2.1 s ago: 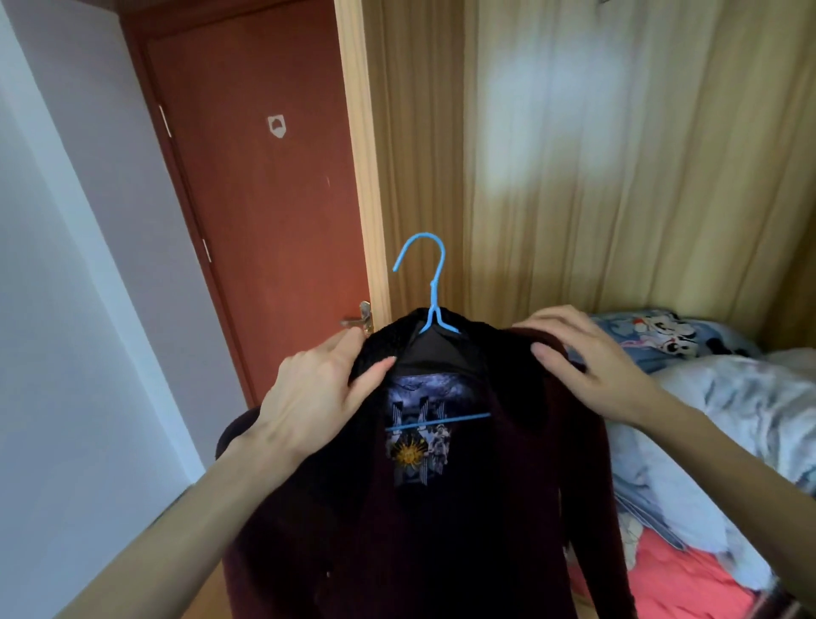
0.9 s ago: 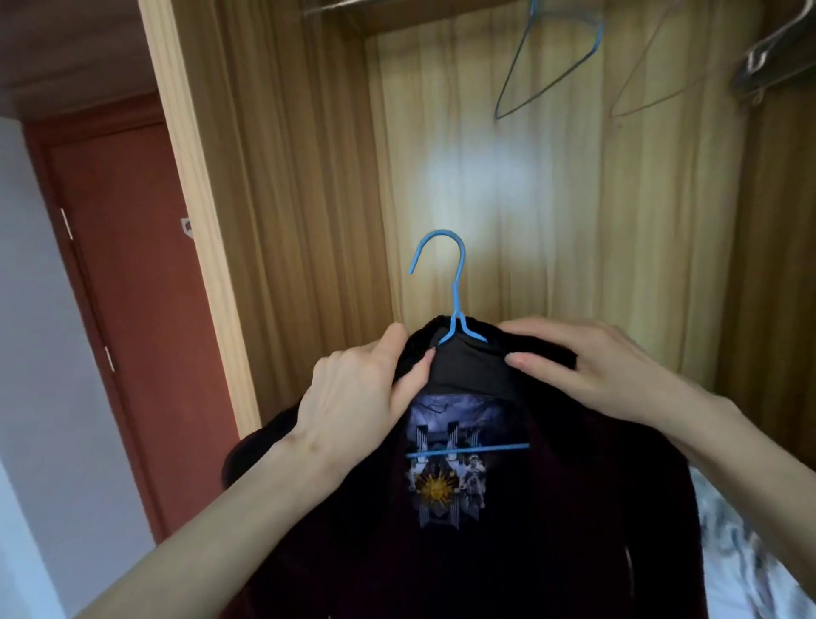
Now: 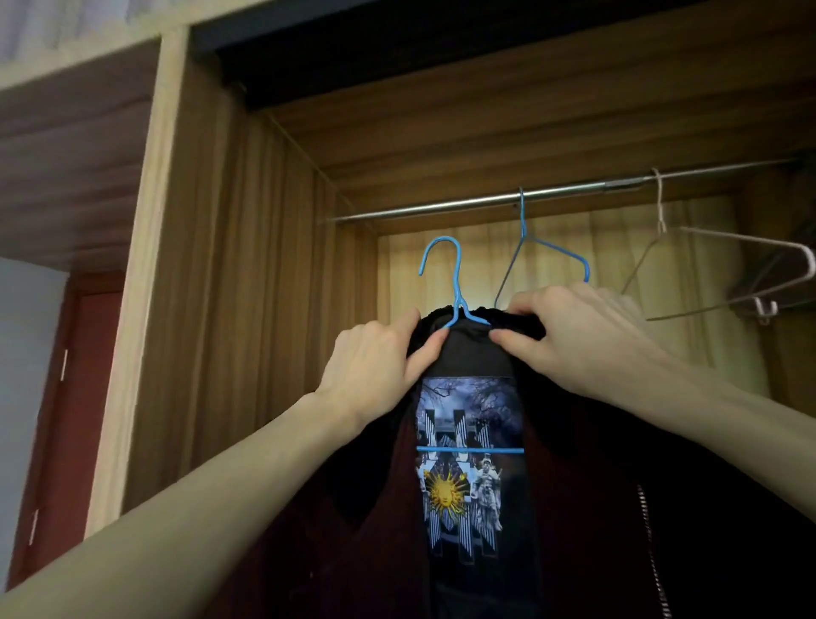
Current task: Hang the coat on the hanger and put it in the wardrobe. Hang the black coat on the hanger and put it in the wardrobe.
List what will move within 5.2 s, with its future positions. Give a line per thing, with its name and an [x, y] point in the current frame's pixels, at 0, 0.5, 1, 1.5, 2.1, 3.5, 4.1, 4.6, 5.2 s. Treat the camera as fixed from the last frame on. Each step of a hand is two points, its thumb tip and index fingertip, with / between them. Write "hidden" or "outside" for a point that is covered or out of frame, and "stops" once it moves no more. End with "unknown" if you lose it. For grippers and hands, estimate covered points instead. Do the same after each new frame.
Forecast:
maroon hooded coat: [504, 510] [464, 410] [428, 354] [415, 359] [416, 391] [291, 552] hidden hidden hidden
blue wire hanger: [459, 310] [437, 230] [407, 221] [405, 243] [390, 241] hidden hidden hidden hidden
left hand: [443, 332]/[403, 341] [437, 269]/[423, 261] [403, 271]/[392, 249] [393, 277]/[387, 271] [382, 287]/[384, 277] outside unknown
right hand: [490, 326]/[511, 325] [453, 233]/[474, 220] [422, 223]/[431, 216] [424, 244]/[430, 238] [389, 233]/[400, 255] unknown

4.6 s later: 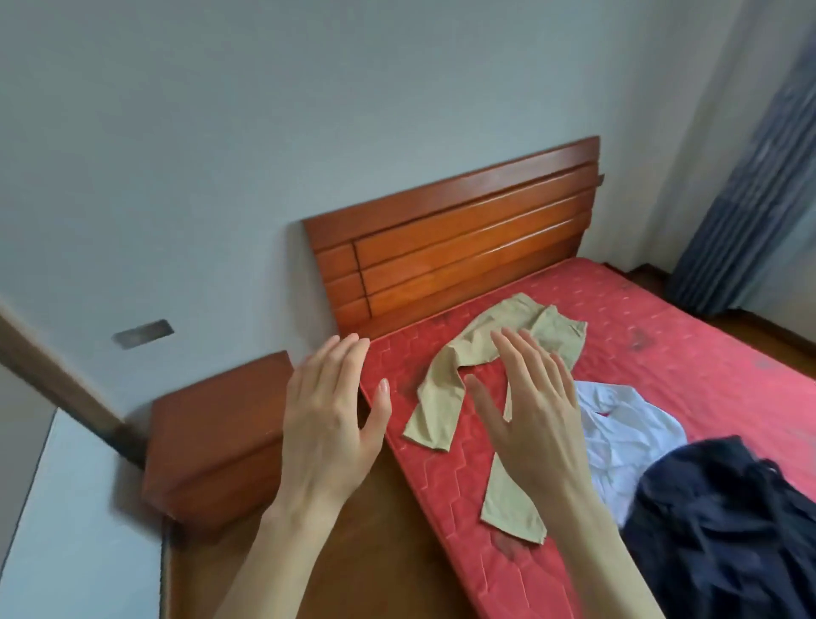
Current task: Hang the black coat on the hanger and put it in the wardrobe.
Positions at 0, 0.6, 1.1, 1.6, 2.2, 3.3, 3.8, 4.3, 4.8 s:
black coat: [727, 536] [727, 536] [727, 536] [727, 536] [776, 606] outside outside [766, 615] outside
left hand: [381, 380]/[364, 343] [586, 327]/[582, 302] [740, 441]/[740, 419] [771, 571]/[780, 554] outside outside outside outside [695, 608]/[730, 615]
right hand: [474, 376]/[498, 336] [712, 382]/[767, 367] outside outside outside outside outside outside outside

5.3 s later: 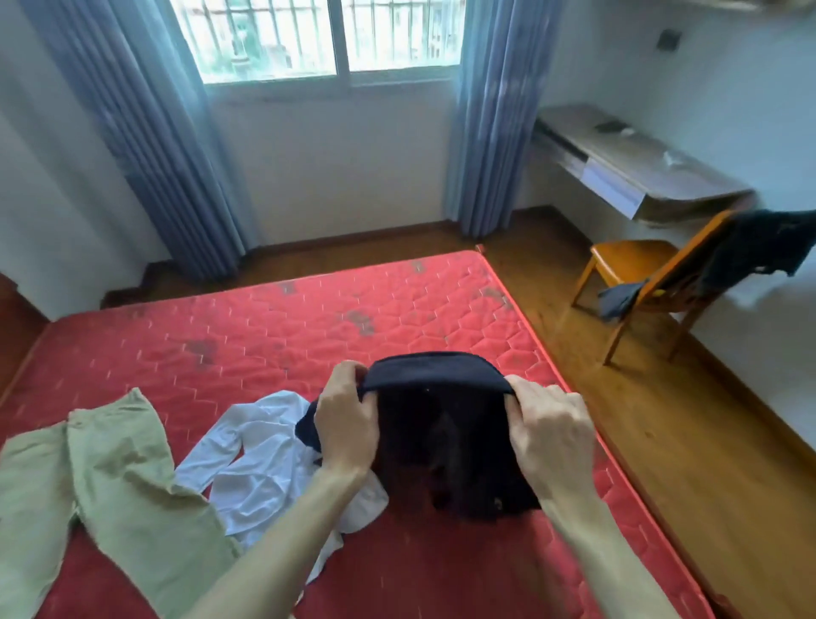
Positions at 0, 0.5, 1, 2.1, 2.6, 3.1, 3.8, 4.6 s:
black coat: [440, 428] [449, 420] [459, 362] [583, 369] [589, 396] [661, 415] hidden hidden
left hand: [369, 390]/[371, 381] [370, 319]/[377, 310] [388, 205]/[397, 223] [449, 285]/[460, 282] [480, 227]/[476, 218] [608, 187]/[635, 173] unknown
right hand: [513, 392]/[513, 380] [539, 276]/[535, 274] [598, 159]/[597, 165] [711, 135]/[712, 129] [806, 201]/[794, 198] outside unknown

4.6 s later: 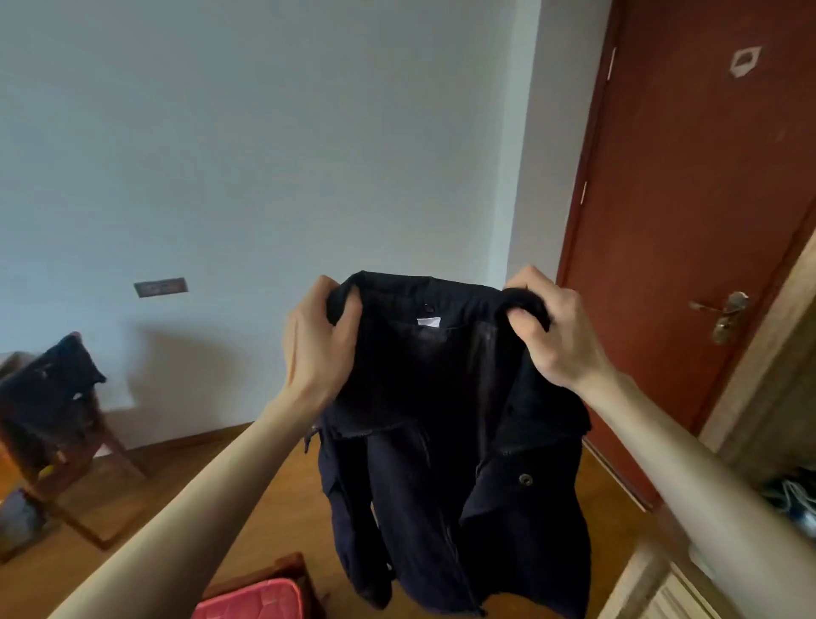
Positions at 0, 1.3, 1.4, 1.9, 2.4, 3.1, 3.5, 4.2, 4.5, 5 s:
black coat: [453, 447] outside outside outside outside outside outside outside outside [747, 293]
left hand: [349, 288]/[337, 316] outside outside outside outside outside outside outside outside outside/[811, 164]
right hand: [507, 301]/[510, 311] outside unknown

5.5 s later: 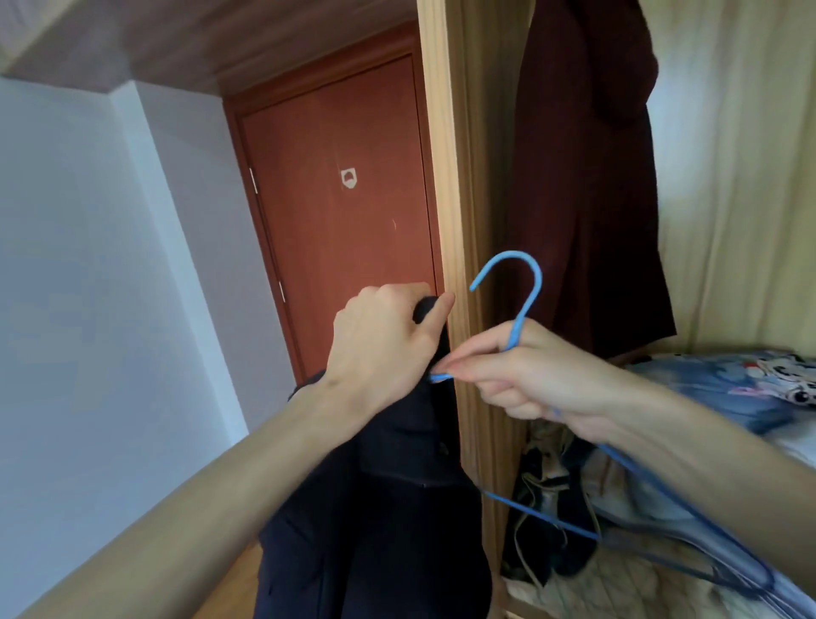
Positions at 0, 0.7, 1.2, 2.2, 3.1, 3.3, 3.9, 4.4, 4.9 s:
black coat: [376, 510] [397, 556] [420, 565] [471, 582] [492, 615] outside [528, 587] [542, 526] [566, 551]
blue wire hanger: [535, 428] [539, 446] [474, 353] [409, 455] [472, 397] [484, 398] [500, 366] [579, 309] [581, 320]
left hand: [444, 291]/[405, 333] [479, 368]/[408, 388] [448, 341]/[383, 381] [370, 458]/[334, 498] [437, 410]/[375, 453] [422, 436]/[380, 464] [445, 407]/[416, 413] [382, 372]/[373, 328] [397, 331]/[373, 374]
right hand: [446, 372]/[431, 379] [476, 371]/[464, 357] [474, 536]/[459, 502] [557, 409]/[566, 396] [539, 429]/[544, 406] [558, 412]/[564, 417] [575, 401]/[570, 403] [656, 374]/[644, 380] [679, 369]/[665, 383]

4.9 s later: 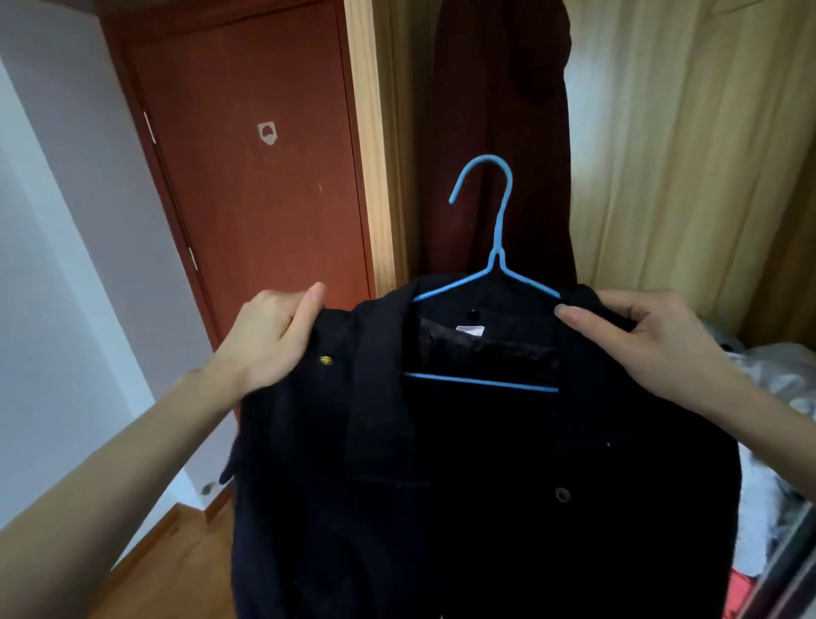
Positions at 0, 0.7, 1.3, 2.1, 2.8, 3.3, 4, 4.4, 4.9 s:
black coat: [478, 472] [508, 486] [505, 493] [667, 426] outside [799, 142] [734, 36] [711, 23] [694, 41]
blue wire hanger: [495, 271] [507, 291] [488, 301] [648, 253] outside outside outside outside outside
left hand: [321, 284]/[297, 330] [426, 327]/[406, 324] [451, 322]/[426, 335] [616, 270]/[569, 295] [797, 61]/[724, 96] outside outside outside outside
right hand: [571, 309]/[561, 324] [550, 307]/[586, 339] [572, 332]/[568, 320] [741, 302]/[728, 288] outside outside outside outside outside

